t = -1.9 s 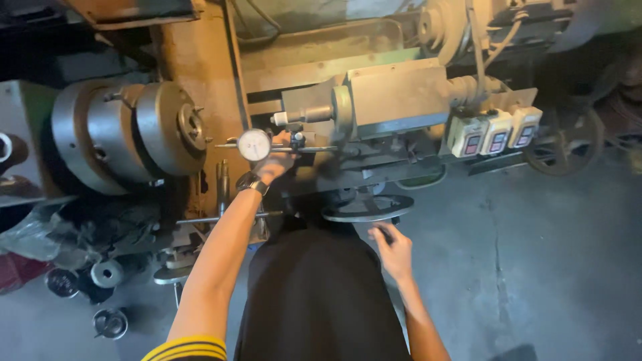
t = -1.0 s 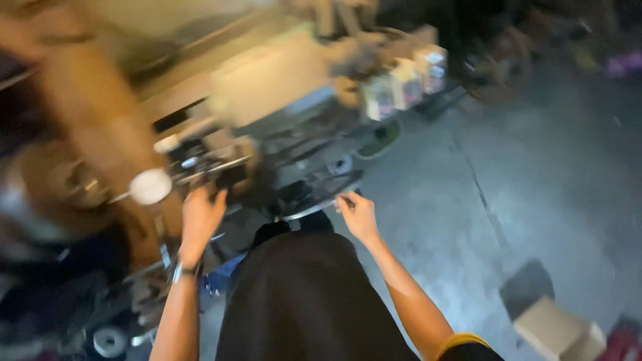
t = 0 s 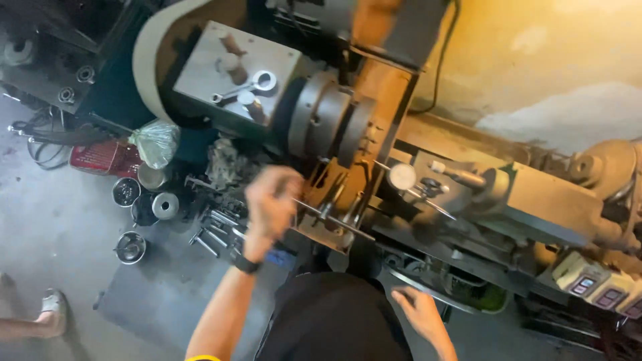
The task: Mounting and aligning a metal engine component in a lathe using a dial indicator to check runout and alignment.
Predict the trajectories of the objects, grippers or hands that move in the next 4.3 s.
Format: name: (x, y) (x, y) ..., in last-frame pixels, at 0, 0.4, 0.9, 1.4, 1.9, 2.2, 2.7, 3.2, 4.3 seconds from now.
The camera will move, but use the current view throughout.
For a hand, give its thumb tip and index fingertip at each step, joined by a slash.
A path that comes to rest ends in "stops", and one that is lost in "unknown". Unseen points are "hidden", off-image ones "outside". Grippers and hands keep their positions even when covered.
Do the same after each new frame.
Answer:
large carriage handwheel: (429, 286) (429, 286) (429, 286) (429, 286) (429, 286) (429, 286) (413, 289) (425, 284) (425, 284)
left hand: (296, 180)/(296, 175) (217, 105)/(217, 93) (214, 92)/(200, 71) (197, 87)/(186, 73) (352, 194)/(357, 187) (396, 249)/(403, 240) (374, 247)/(378, 232) (330, 108)/(334, 99) (316, 96)/(305, 81)
right hand: (394, 294)/(395, 291) (319, 254)/(321, 243) (368, 268)/(369, 260) (323, 272)/(329, 262) (379, 292)/(382, 286) (472, 340)/(468, 335) (439, 305)/(432, 310) (451, 318)/(439, 326) (384, 301)/(398, 302)

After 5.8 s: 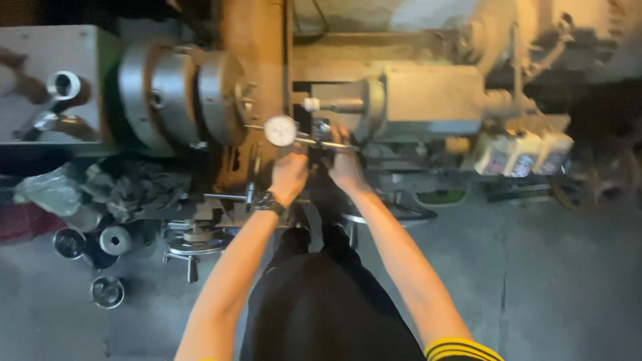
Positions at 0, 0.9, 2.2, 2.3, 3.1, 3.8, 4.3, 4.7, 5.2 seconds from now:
T-handle chuck key: (252, 183) (252, 183) (252, 183) (252, 183) (252, 183) (254, 189) (277, 225) (278, 215) (281, 216)
round steel lathe chuck: (184, 98) (184, 98) (184, 98) (184, 98) (184, 98) (199, 103) (216, 91) (195, 94) (202, 97)
left hand: (303, 167)/(302, 167) (306, 143)/(307, 138) (374, 221)/(376, 205) (376, 228)/(377, 210) (371, 237)/(364, 221) (150, 54)/(137, 31) (174, 43)/(168, 43) (172, 146)/(131, 133) (163, 44)/(144, 30)
right hand: (324, 157)/(335, 125) (329, 148)/(326, 136) (441, 223)/(446, 224) (440, 215)/(435, 219) (418, 212)/(415, 209) (248, 224)/(247, 202) (267, 245)/(270, 237) (266, 236)/(268, 227) (271, 237)/(274, 231)

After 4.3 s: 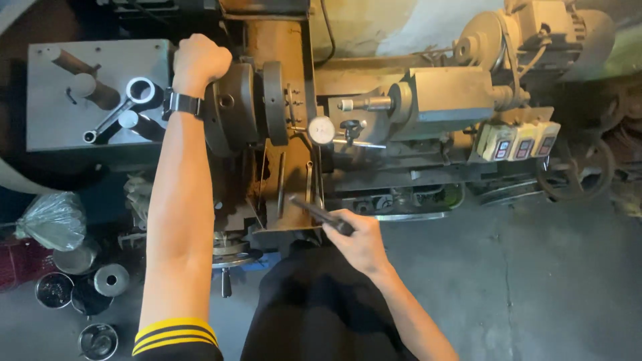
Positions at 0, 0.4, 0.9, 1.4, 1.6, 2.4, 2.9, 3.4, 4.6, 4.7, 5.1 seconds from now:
T-handle chuck key: (323, 216) (320, 208) (322, 209) (319, 220) (315, 218) (327, 234) (322, 240) (314, 235) (319, 218) (319, 215) (313, 212)
left hand: (219, 54)/(211, 56) (231, 140)/(200, 126) (223, 49)/(205, 38) (236, 158)/(204, 156) (231, 161)/(195, 148) (272, 202)/(273, 198) (330, 226)/(338, 222) (328, 225)/(332, 220) (219, 55)/(195, 53) (221, 77)/(204, 69) (241, 171)/(213, 156)
right hand: (325, 228)/(326, 220) (320, 222)/(321, 214) (324, 223)/(324, 218) (318, 234)/(318, 227) (314, 232)/(314, 224) (331, 243)/(332, 230) (471, 205)/(477, 201) (428, 209)/(429, 208) (315, 229)/(314, 215) (315, 224)/(314, 212) (306, 225)/(307, 215)

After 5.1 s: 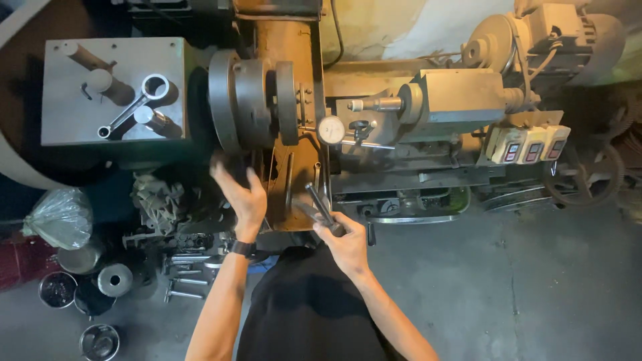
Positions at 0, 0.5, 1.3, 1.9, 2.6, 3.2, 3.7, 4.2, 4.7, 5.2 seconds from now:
T-handle chuck key: (323, 214) (325, 221) (312, 231) (287, 183) (274, 181) (274, 184) (303, 218) (314, 216) (336, 218) (344, 205)
left hand: (252, 172)/(226, 156) (236, 72)/(214, 61) (231, 65)/(206, 50) (235, 63)/(217, 54) (234, 60)/(221, 51) (235, 61)/(226, 54) (234, 60)/(213, 61) (238, 156)/(205, 141) (232, 70)/(217, 56) (238, 73)/(213, 50)
right hand: (317, 226)/(318, 216) (319, 233)/(319, 224) (311, 248)/(311, 225) (279, 213)/(281, 200) (258, 204)/(265, 191) (260, 208)/(268, 197) (303, 240)/(300, 212) (312, 230)/(315, 218) (343, 222)/(343, 222) (358, 202)/(358, 204)

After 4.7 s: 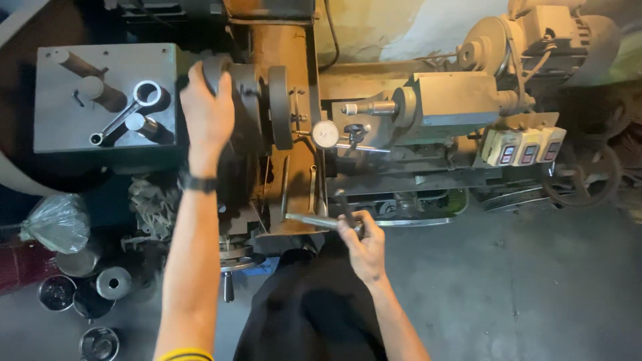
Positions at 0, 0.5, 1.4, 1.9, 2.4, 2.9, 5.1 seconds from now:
T-handle chuck key: (331, 222) (340, 208) (350, 195) (352, 179) (347, 161) (351, 163) hidden
round steel lathe chuck: (247, 107) (248, 106) (243, 107) (246, 110) (248, 109) (248, 108) (269, 112)
left hand: (225, 76)/(210, 63) (231, 79)/(206, 57) (235, 148)/(202, 131) (229, 63)/(204, 62) (228, 63)/(203, 60) (227, 65)/(204, 62) (242, 69)/(238, 80)
right hand: (339, 225)/(338, 225) (354, 205)/(354, 207) (366, 193)/(364, 193) (359, 175)/(365, 178) (355, 154)/(358, 157) (362, 156)/(365, 160) unknown

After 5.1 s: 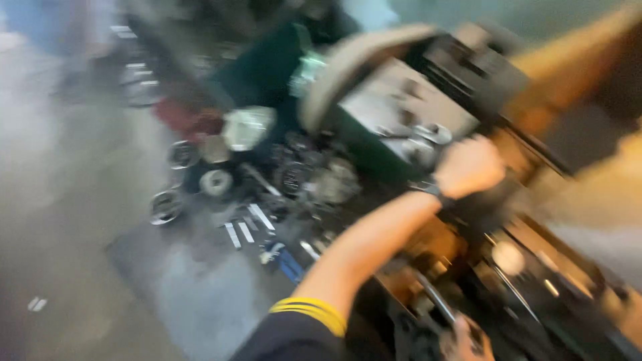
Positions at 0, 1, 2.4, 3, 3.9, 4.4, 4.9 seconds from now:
T-handle chuck key: hidden (450, 332) (431, 266) (427, 244) (434, 246) (425, 241) (422, 243)
round steel lathe chuck: (476, 201) (465, 186) stops
left hand: (500, 164)/(483, 165) (487, 159)/(469, 147) (485, 150)/(464, 138) (488, 150)/(468, 136) (486, 150)/(467, 134) (490, 149)/(472, 135) (492, 151)/(472, 142)

